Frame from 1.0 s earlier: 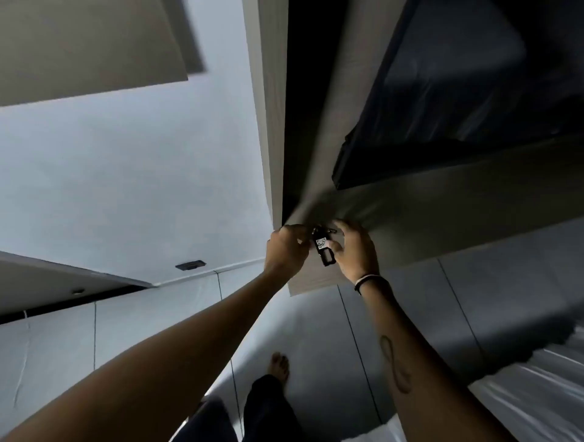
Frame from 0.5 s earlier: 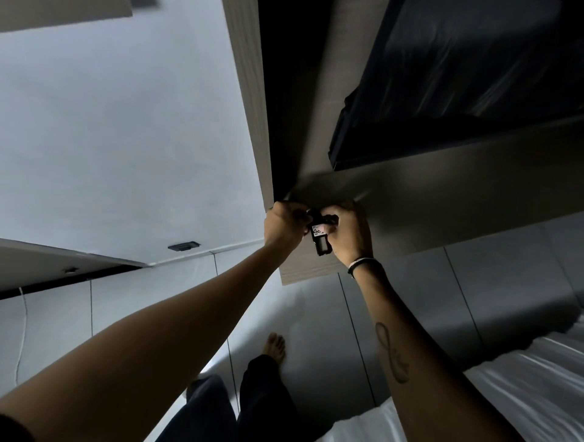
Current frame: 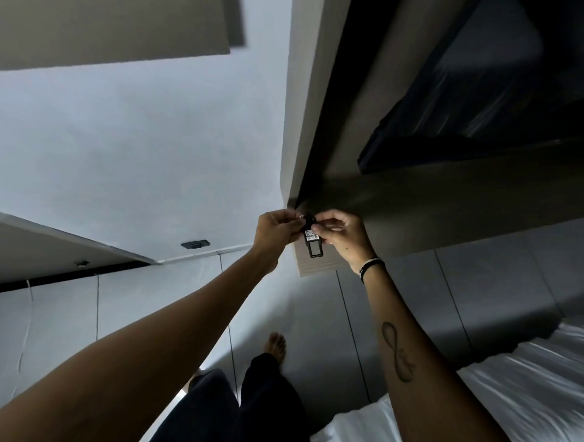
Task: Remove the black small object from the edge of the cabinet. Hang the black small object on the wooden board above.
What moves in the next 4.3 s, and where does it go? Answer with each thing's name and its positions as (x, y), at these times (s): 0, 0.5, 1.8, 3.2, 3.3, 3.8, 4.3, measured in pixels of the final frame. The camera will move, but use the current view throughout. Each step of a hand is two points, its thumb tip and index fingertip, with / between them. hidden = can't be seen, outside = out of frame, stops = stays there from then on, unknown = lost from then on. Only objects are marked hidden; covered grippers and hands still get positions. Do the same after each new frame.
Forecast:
black key fob with white label: (312, 237) (169, 218) hidden outside outside outside outside
left hand: (301, 226)/(304, 224) (152, 201)/(149, 194) unknown
right hand: (314, 229)/(316, 223) (173, 210)/(181, 192) unknown

